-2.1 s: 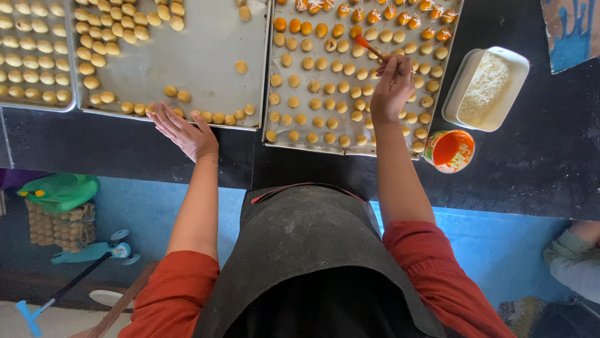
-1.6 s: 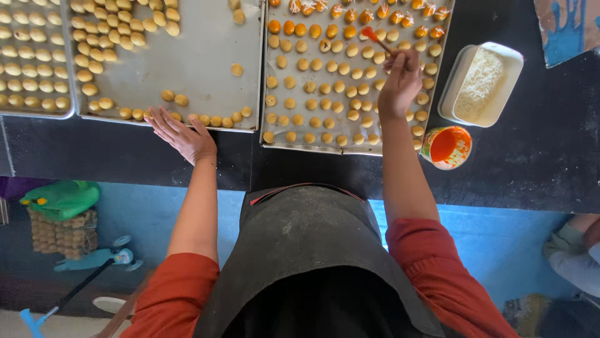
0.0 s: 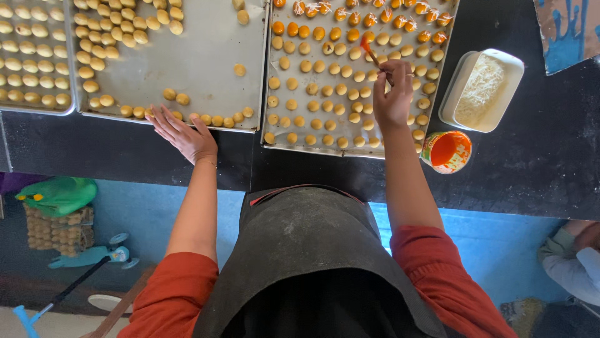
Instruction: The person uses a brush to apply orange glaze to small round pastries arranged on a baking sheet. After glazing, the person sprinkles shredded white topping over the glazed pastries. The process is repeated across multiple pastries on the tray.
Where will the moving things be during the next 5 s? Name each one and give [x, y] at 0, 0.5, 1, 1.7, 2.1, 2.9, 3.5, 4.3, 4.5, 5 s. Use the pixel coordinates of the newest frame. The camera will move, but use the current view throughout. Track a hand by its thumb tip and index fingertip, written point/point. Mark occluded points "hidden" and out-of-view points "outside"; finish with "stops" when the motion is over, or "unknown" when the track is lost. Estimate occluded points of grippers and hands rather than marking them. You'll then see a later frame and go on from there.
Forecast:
small pastry brush with orange tip: [374, 58] [381, 49] [388, 57] [379, 52] [387, 59] [495, 154] [470, 170] [413, 52] [404, 53] [403, 52]
right hand: [385, 74]/[382, 68] [394, 59]/[389, 57] [404, 68]/[397, 68] [388, 67]/[382, 62] [398, 74]/[392, 70] [524, 172]/[509, 167] [493, 193]/[487, 191] [437, 66]/[430, 63] [422, 67]/[416, 62] [418, 63]/[412, 59]

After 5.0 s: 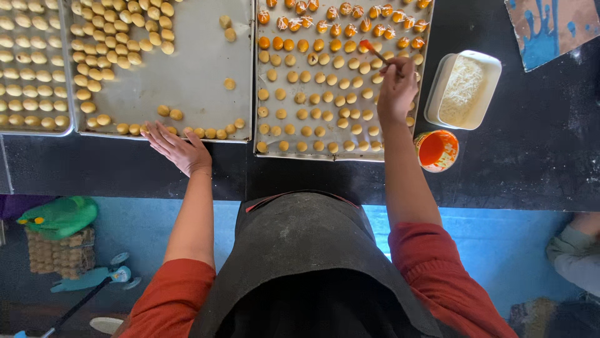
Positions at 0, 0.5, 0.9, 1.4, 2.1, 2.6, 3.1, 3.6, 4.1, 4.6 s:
small pastry brush with orange tip: [381, 57] [374, 66] [381, 56] [385, 64] [376, 70] [380, 68] [372, 53] [370, 65] [376, 62] [464, 157]
right hand: [395, 67]/[390, 64] [390, 78]/[383, 75] [398, 66]/[391, 62] [404, 76]/[396, 73] [391, 84]/[384, 81] [397, 82]/[388, 81] [383, 60]/[379, 58] [378, 76]/[376, 72] [386, 76]/[382, 71] [492, 163]/[472, 166]

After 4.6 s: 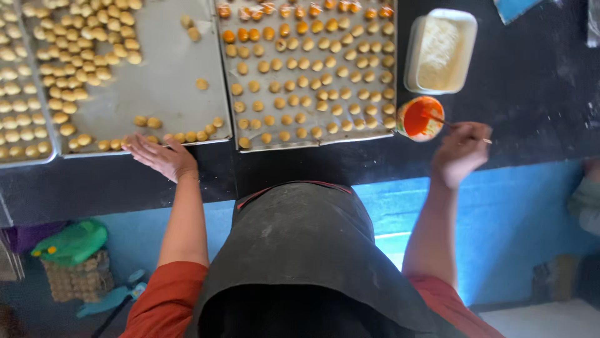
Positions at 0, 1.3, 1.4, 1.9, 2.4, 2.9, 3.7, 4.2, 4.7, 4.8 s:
small pastry brush with orange tip: [444, 122] [365, 29] [359, 32] [357, 33] [363, 28] [368, 33] [362, 27] [347, 35] [358, 30] [353, 28]
right hand: [473, 123]/[454, 130] [392, 36]/[384, 33] [382, 40]/[373, 38] [375, 42]/[367, 39] [387, 34]/[377, 33] [388, 42]/[380, 39] [377, 34]/[370, 35] [356, 45]/[352, 44] [373, 41]/[368, 42] [367, 36]/[360, 36]

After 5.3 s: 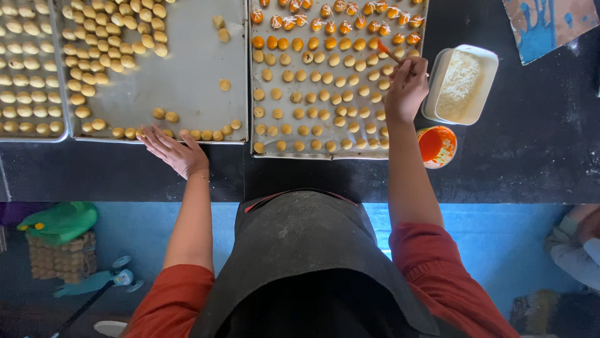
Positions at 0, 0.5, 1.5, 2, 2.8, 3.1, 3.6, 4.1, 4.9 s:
small pastry brush with orange tip: [393, 56] [389, 56] [442, 158] [425, 84] [402, 61] [406, 60] [408, 62] [390, 66] [397, 75]
right hand: [411, 63]/[403, 65] [409, 63]/[399, 63] [469, 179]/[463, 178] [454, 100]/[443, 99] [425, 70]/[416, 68] [431, 71]/[420, 70] [425, 71]/[416, 69] [402, 79]/[396, 76] [414, 86]/[406, 86]

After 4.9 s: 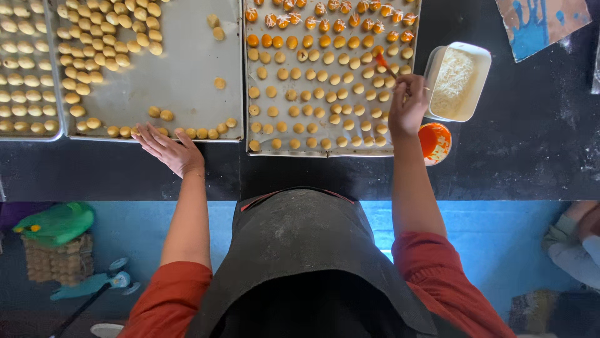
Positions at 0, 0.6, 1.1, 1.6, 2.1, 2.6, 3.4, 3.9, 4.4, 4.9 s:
small pastry brush with orange tip: [390, 71] [397, 64] [389, 72] [403, 79] [434, 158] [442, 156] [406, 68] [415, 62] [393, 62] [413, 64]
right hand: [408, 82]/[399, 82] [419, 77]/[408, 74] [408, 83]/[397, 81] [429, 93]/[415, 92] [445, 159]/[436, 161] [464, 176]/[452, 170] [425, 82]/[415, 78] [435, 74]/[422, 71] [407, 73]/[400, 70] [431, 78]/[421, 77]

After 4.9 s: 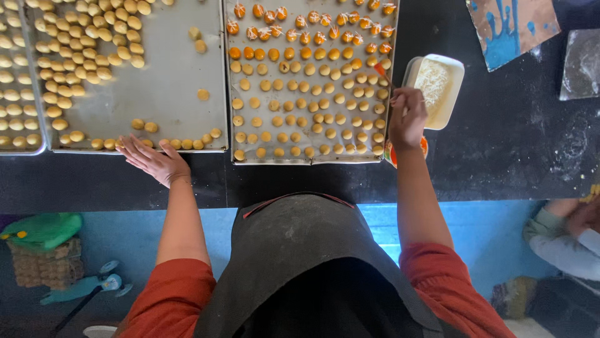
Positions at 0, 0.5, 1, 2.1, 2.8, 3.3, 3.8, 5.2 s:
small pastry brush with orange tip: [388, 81] [391, 68] [396, 71] [387, 78] [385, 83] [396, 95] [408, 167] [387, 78]
right hand: [405, 95]/[395, 93] [413, 76]/[402, 75] [415, 79]/[403, 78] [395, 90]/[389, 89] [405, 93]/[394, 91] [416, 111]/[406, 111] [417, 171]/[410, 176] [402, 94]/[393, 90]

